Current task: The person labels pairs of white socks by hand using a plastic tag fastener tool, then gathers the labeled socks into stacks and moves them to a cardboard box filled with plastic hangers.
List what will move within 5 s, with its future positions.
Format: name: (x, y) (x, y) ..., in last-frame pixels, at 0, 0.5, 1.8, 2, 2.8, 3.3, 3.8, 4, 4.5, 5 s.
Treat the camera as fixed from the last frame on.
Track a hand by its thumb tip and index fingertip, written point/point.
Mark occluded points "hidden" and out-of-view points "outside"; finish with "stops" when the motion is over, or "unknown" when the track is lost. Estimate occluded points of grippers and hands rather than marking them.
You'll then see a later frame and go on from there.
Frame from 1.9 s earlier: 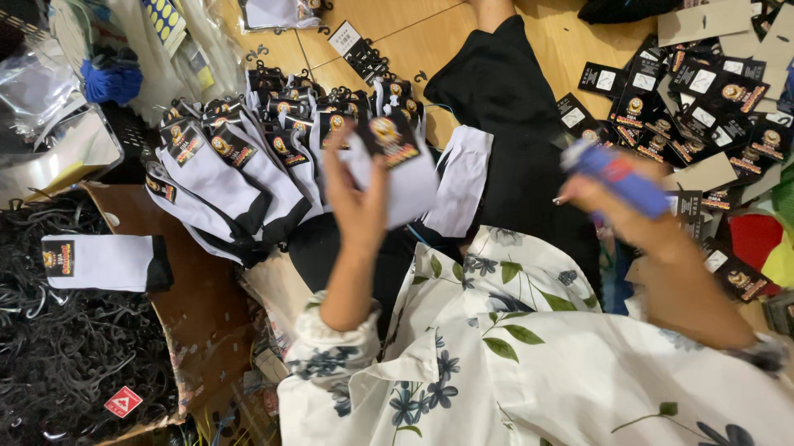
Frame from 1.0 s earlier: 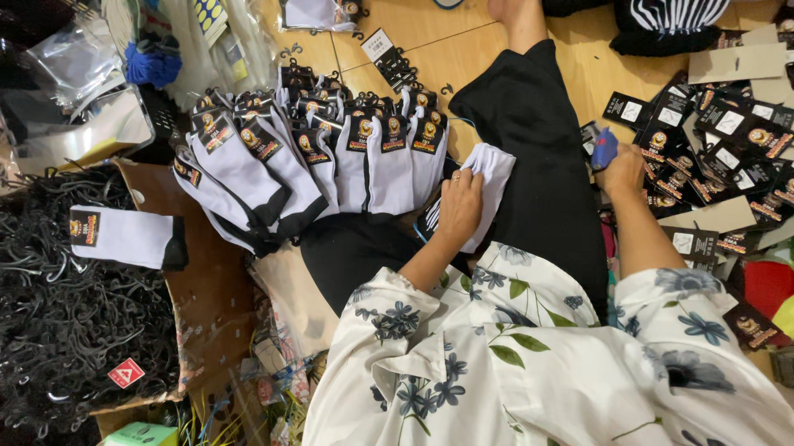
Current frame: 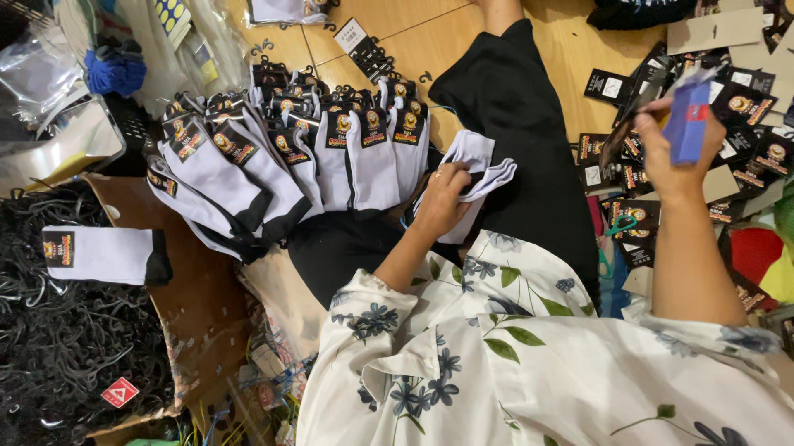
blue tagging gun: (689, 118) (537, 204) (514, 230) (511, 230) (509, 229) (510, 225) (517, 222) (669, 190) (598, 143) (635, 128)
white sock pair with black toes: (473, 181) (486, 205) (453, 201) (450, 198) (461, 209) (455, 207) (438, 203) (373, 168) (355, 161) (355, 161)
black sock label card: (624, 124) (497, 195) (460, 182) (456, 180) (467, 193) (461, 187) (440, 177) (363, 132) (355, 128) (355, 128)
left hand: (469, 201)/(469, 182) (484, 232)/(486, 194) (458, 202)/(449, 197) (455, 203)/(443, 194) (466, 224)/(453, 204) (478, 216)/(478, 205) (432, 200)/(428, 175) (356, 149)/(322, 114) (462, 180)/(457, 168) (460, 192)/(458, 178)
right hand: (642, 113)/(651, 106) (500, 210)/(502, 185) (495, 233)/(502, 229) (489, 227)/(499, 228) (483, 230)/(498, 234) (478, 232)/(490, 243) (487, 236)/(497, 243) (619, 193)/(631, 183) (608, 159)/(616, 144) (626, 138)/(631, 134)

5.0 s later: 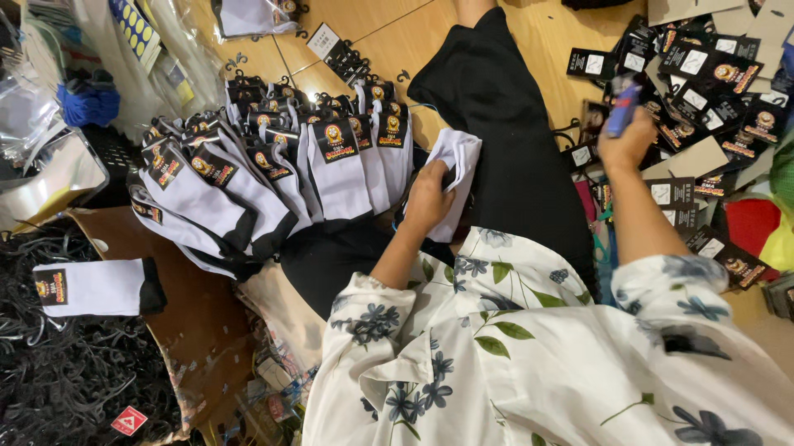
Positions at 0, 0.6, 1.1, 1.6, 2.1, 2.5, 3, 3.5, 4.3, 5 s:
blue tagging gun: (622, 108) (534, 195) (544, 207) (556, 201) (501, 234) (494, 227) (491, 230) (495, 214) (578, 118) (648, 109)
white sock pair with black toes: (453, 177) (491, 220) (495, 242) (488, 242) (442, 207) (444, 207) (433, 220) (445, 216) (302, 172) (302, 172)
white sock pair with black toes: hidden hidden hidden hidden hidden hidden (454, 155) (454, 155) (450, 176) (454, 176)
black sock label card: (594, 121) (498, 188) (505, 229) (498, 226) (442, 184) (448, 183) (439, 189) (437, 191) (288, 131) (288, 131)
left hand: (448, 192)/(444, 179) (485, 219)/(480, 182) (492, 242)/(484, 213) (487, 237)/(478, 225) (442, 199)/(437, 198) (448, 212)/(438, 199) (456, 218)/(457, 205) (449, 217)/(448, 200) (440, 183)/(429, 166) (442, 179)/(445, 159)
right hand: (613, 119)/(618, 114) (499, 188)/(505, 177) (513, 218)/(523, 206) (505, 199)/(511, 188) (480, 242)/(489, 227) (470, 230)/(483, 224) (462, 244)/(476, 234) (465, 224)/(477, 239) (563, 134)/(566, 128) (614, 109)/(621, 108)

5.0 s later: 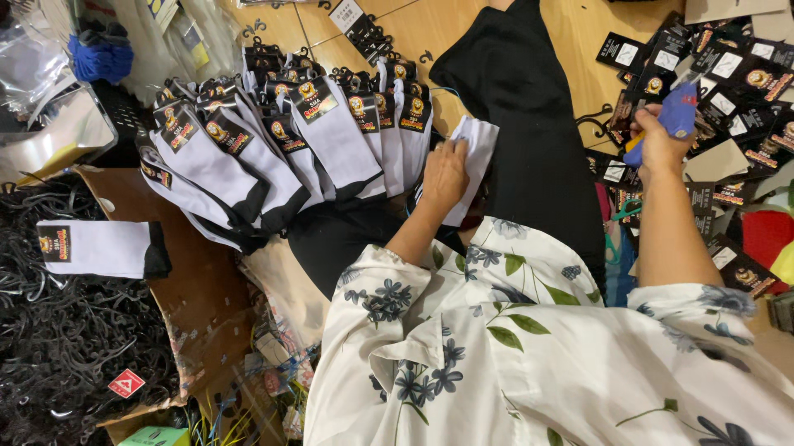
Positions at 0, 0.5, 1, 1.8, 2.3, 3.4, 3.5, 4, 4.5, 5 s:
blue tagging gun: (676, 111) (629, 143) (556, 183) (519, 210) (510, 216) (532, 206) (573, 191) (609, 140) (675, 122) (678, 91)
white sock pair with black toes: (470, 165) (483, 177) (506, 211) (461, 174) (471, 174) (429, 180) (390, 163) (307, 133) stops
black sock label card: (636, 124) (568, 138) (517, 209) (463, 158) (478, 165) (420, 156) (379, 133) (285, 94) stops
black sock label card: hidden hidden hidden hidden hidden hidden hidden hidden (633, 125) (623, 100)
left hand: (459, 167)/(464, 146) (477, 181)/(474, 161) (503, 224)/(504, 180) (462, 182)/(449, 174) (465, 197)/(455, 182) (407, 176)/(395, 157) (368, 156)/(340, 133) (452, 153)/(440, 136) (466, 165)/(474, 157) (455, 159)/(458, 159)
right hand: (640, 109)/(648, 109) (578, 141)/(588, 128) (514, 196)/(530, 173) (493, 213)/(505, 207) (484, 213)/(498, 211) (499, 216)/(500, 214) (526, 201)/(526, 206) (589, 155)/(607, 153) (650, 125)/(658, 118) (637, 92)/(658, 76)

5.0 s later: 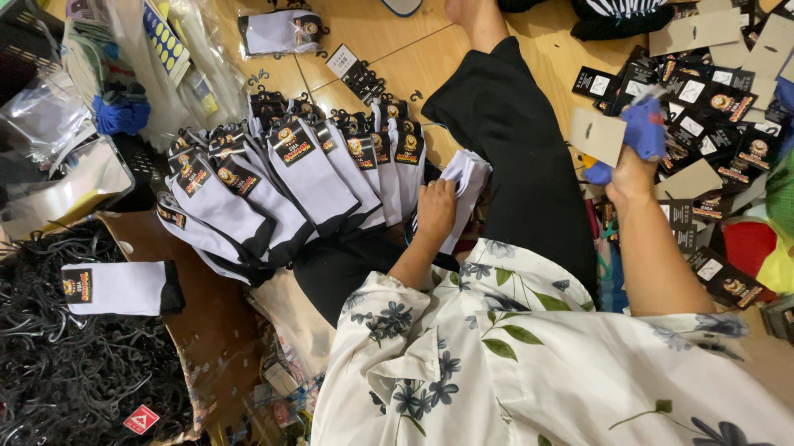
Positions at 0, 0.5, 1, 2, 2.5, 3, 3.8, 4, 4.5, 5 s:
blue tagging gun: (644, 126) (570, 198) (521, 207) (491, 228) (489, 231) (488, 230) (484, 220) (486, 227) (500, 219) (646, 153)
white sock pair with black toes: (462, 192) (468, 224) (475, 233) (430, 199) (431, 200) (429, 198) (435, 202) (440, 201) (428, 205) (290, 186)
black sock label card: (597, 135) (516, 183) (489, 227) (435, 181) (433, 183) (432, 183) (443, 180) (441, 183) (414, 181) (268, 153)
left hand: (448, 191)/(451, 192) (474, 207)/(465, 188) (478, 245)/(475, 204) (440, 205)/(424, 195) (440, 207)/(422, 197) (437, 207)/(419, 198) (444, 232)/(414, 181) (452, 211)/(454, 200) (412, 199)/(406, 184) (356, 182)/(362, 171)
right hand: (607, 128)/(625, 114) (512, 195)/(526, 178) (486, 220)/(498, 191) (467, 231)/(478, 226) (467, 232)/(476, 229) (466, 232)/(475, 231) (466, 228)/(478, 233) (457, 234)/(472, 231) (468, 233)/(472, 237) (630, 163)/(644, 163)

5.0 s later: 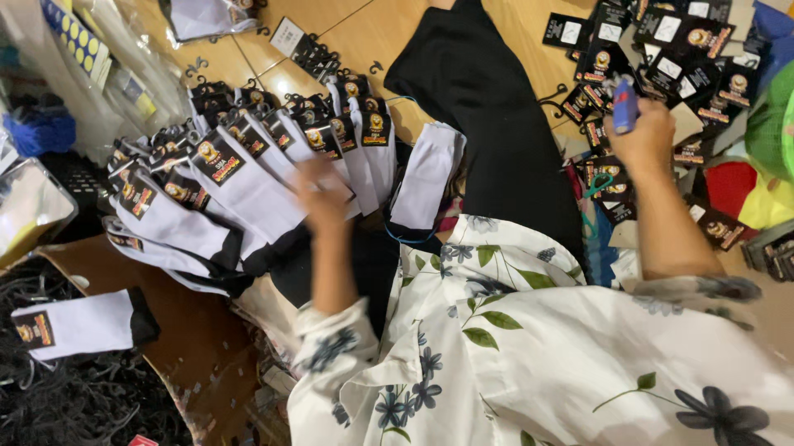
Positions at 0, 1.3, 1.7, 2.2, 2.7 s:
blue tagging gun: (624, 105) (613, 117) (625, 95) (502, 188) (513, 168)
white sock pair with black toes: (427, 176) (431, 173) (429, 194) (447, 221) (445, 216)
black sock label card: hidden hidden (587, 106) (458, 183) (471, 193)
left hand: (321, 175)/(325, 163) (429, 185)/(425, 170) (430, 178)/(430, 155) (444, 208)/(449, 175) (460, 214)/(444, 193)
right hand: (608, 118)/(622, 116) (607, 142)/(629, 113) (595, 87)/(601, 87) (458, 201)/(465, 168) (469, 191)/(483, 161)

